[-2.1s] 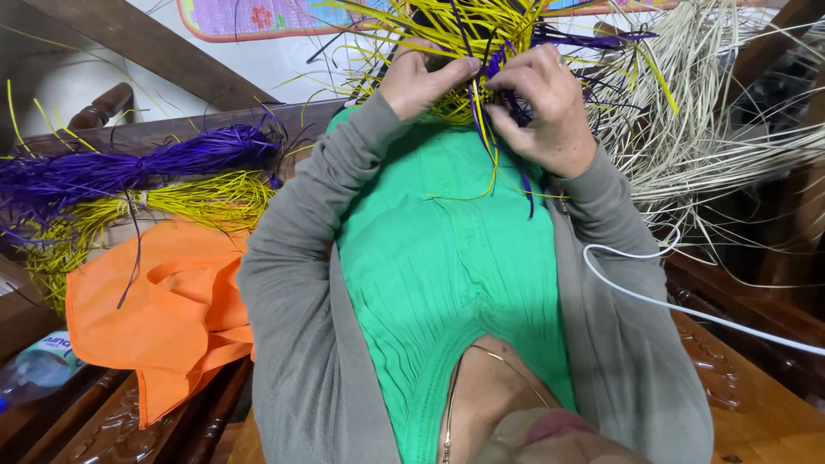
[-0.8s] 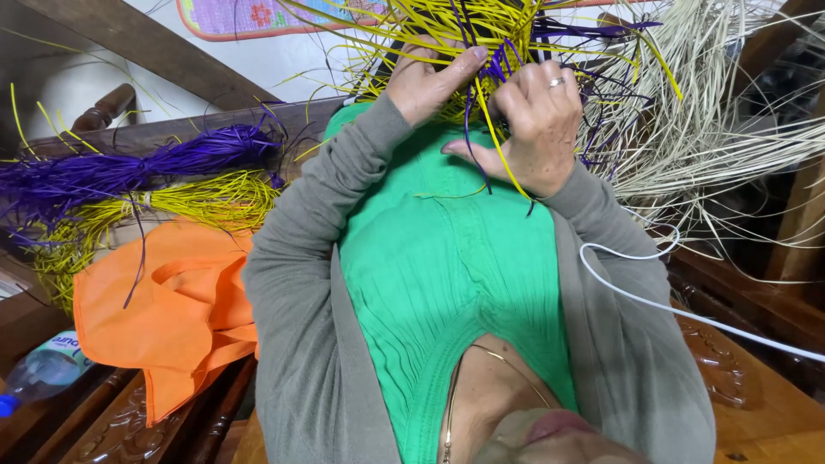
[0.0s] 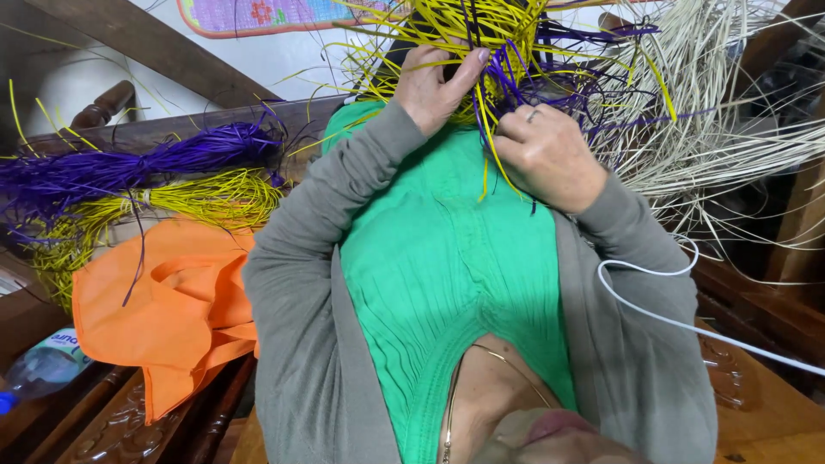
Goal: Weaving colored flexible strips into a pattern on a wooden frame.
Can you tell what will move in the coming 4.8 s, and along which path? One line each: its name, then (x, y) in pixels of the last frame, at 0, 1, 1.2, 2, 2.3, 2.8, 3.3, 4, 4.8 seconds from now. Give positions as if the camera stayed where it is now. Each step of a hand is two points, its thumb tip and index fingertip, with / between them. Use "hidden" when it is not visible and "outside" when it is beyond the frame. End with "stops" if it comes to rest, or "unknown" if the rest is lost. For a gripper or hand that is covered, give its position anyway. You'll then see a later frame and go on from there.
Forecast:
yellow and purple woven piece: (498, 46) (478, 39) (477, 37) (479, 35) (475, 34) (485, 38) (477, 33) (475, 30) (493, 37)
left hand: (484, 53)/(477, 52) (468, 69)/(468, 75) (468, 69)/(468, 77) (469, 74)/(470, 79) (466, 80)/(471, 74) (476, 71)/(475, 70) (467, 70)/(464, 78) (470, 66)/(466, 72) (482, 74)/(482, 69)
right hand: (497, 137)/(512, 151) (485, 75)/(476, 59) (480, 68)/(475, 57) (478, 64)/(476, 55) (472, 65)/(474, 62) (488, 84)/(479, 76) (483, 62)/(477, 57) (478, 61)/(471, 44) (487, 90)/(482, 83)

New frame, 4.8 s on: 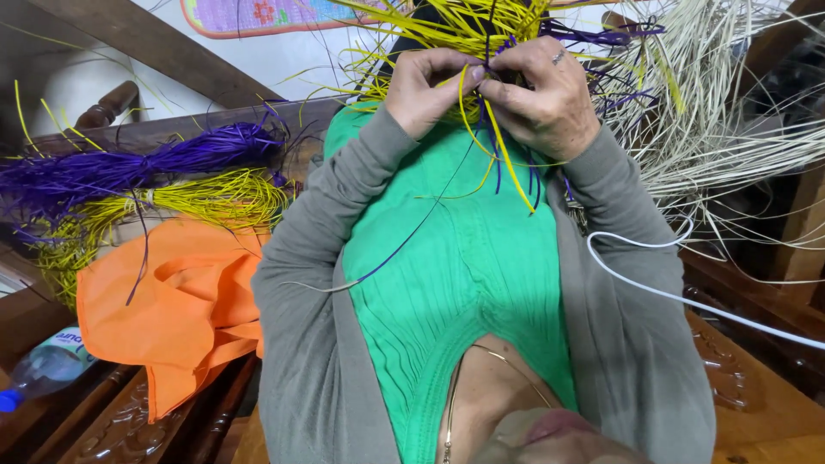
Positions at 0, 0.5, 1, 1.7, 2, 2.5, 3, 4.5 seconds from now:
left hand: (481, 73)/(482, 68) (476, 76)/(481, 68) (486, 72)/(485, 78) (486, 69)/(486, 51) (488, 78)/(459, 56) (490, 83)/(479, 71) (483, 81)/(465, 71) (478, 70)/(465, 78)
right hand: (487, 89)/(481, 82) (484, 75)/(478, 70) (461, 112)/(500, 90) (504, 127)/(512, 109) (548, 131)/(559, 100) (503, 77)/(499, 68) (498, 72)/(482, 61) (487, 125)/(467, 123)

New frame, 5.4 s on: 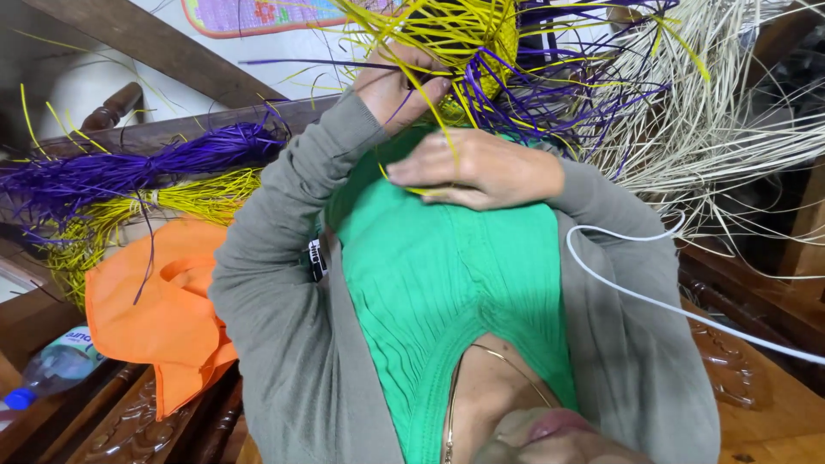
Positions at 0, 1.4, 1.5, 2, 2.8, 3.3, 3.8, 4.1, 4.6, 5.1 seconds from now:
yellow and purple woven piece: (485, 54) (448, 45) (451, 41) (471, 45) (485, 58) (485, 56) (472, 53) (466, 48) (470, 43) (486, 27)
left hand: (446, 83)/(445, 81) (449, 83)/(452, 93) (450, 78)/(445, 91) (454, 83)/(452, 76) (458, 91)/(461, 85) (459, 89)/(463, 87) (464, 91)/(469, 90) (470, 94)/(474, 94) (468, 85)/(468, 81) (471, 91)/(469, 85)
right hand: (423, 206)/(387, 181) (459, 67)/(458, 66) (460, 71)/(454, 69) (458, 115)/(458, 110) (473, 127)/(472, 123) (474, 119)/(474, 117) (487, 83)/(483, 79) (478, 67)/(476, 69) (488, 74)/(481, 69) (461, 92)/(483, 76)

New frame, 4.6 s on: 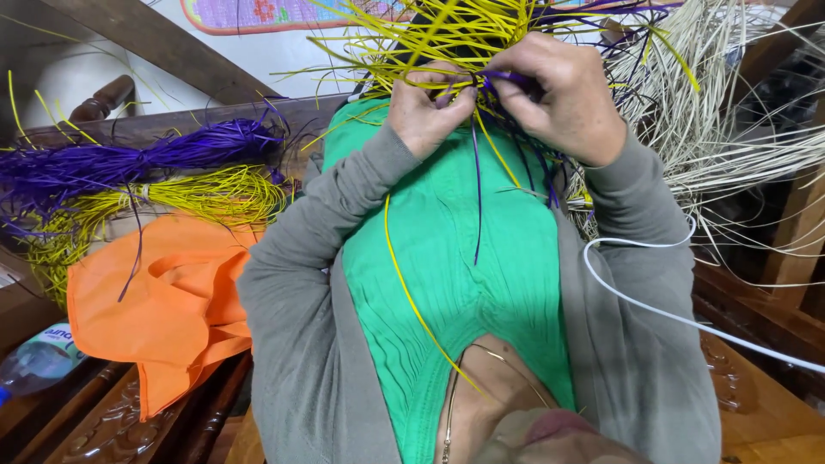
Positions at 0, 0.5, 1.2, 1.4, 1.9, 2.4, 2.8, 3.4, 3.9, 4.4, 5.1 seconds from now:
yellow and purple woven piece: (480, 46) (496, 32) (509, 49) (500, 48) (498, 49) (502, 50) (497, 48) (498, 52) (503, 54) (492, 40) (486, 37)
left hand: (474, 88)/(474, 85) (478, 94)/(475, 88) (481, 92)/(480, 87) (476, 77)/(475, 84) (472, 77)/(468, 78) (482, 85)/(483, 74) (484, 92)/(479, 89) (480, 96)/(478, 100) (480, 87)/(479, 86) (481, 86)/(478, 63) (473, 85)/(470, 73)
right hand: (499, 76)/(492, 72) (471, 93)/(492, 79) (482, 135)/(484, 123) (475, 172)/(482, 165) (496, 105)/(503, 106) (497, 112)/(499, 109) (504, 80)/(506, 82) (500, 97)/(496, 89) (578, 100)/(568, 91) (497, 82)/(491, 70) (488, 76)/(476, 77)

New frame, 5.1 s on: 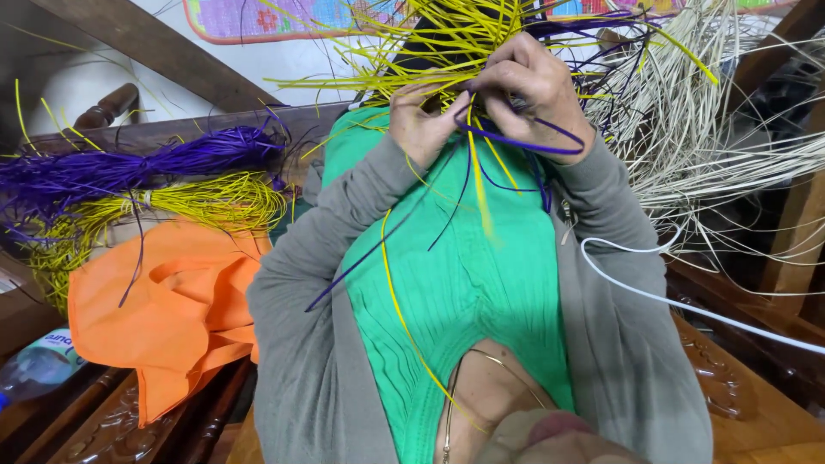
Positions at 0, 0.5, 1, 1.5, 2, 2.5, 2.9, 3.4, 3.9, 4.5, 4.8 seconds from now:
yellow and purple woven piece: (482, 44) (489, 55) (489, 72) (488, 64) (484, 63) (484, 64) (483, 65) (482, 63) (475, 56) (494, 59) (502, 53)
left hand: (470, 91)/(467, 78) (470, 85)/(458, 86) (471, 109)/(459, 114) (462, 97)/(452, 104) (462, 98)/(458, 88) (463, 101)/(462, 100) (461, 100)/(462, 97) (467, 100)/(463, 98) (468, 101)/(464, 108) (471, 94)/(471, 94) (481, 100)/(474, 94)
right hand: (484, 81)/(472, 82) (534, 69)/(548, 60) (453, 176)/(424, 160) (482, 108)/(502, 91) (477, 102)/(507, 86) (471, 109)/(483, 96) (481, 100)/(497, 89) (491, 106)/(479, 106) (474, 93)/(479, 84) (483, 119)/(484, 107) (506, 124)/(496, 108)

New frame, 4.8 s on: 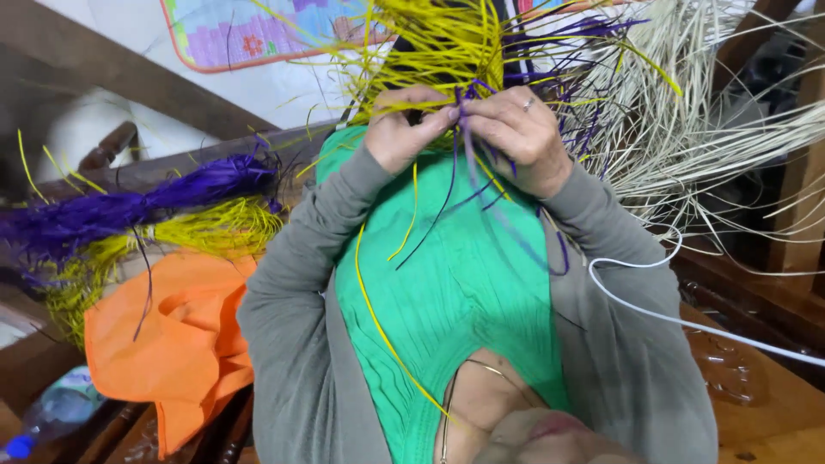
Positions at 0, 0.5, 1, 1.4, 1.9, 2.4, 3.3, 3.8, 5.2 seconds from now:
yellow and purple woven piece: (467, 67) (507, 47) (525, 63) (508, 65) (517, 58) (515, 63) (529, 54) (520, 47) (504, 83)
left hand: (454, 112)/(447, 107) (479, 107)/(475, 107) (502, 118)/(509, 109) (486, 103)/(489, 101) (501, 111)/(501, 103) (504, 90)/(495, 99) (507, 86)/(495, 85) (506, 86)/(497, 82) (485, 105)/(473, 110)
right hand: (475, 136)/(465, 121) (502, 102)/(505, 91) (518, 116)/(519, 104) (497, 115)/(500, 105) (524, 94)/(509, 88) (478, 123)/(497, 110) (581, 204)/(583, 199) (520, 84)/(519, 75) (448, 152)/(433, 137)

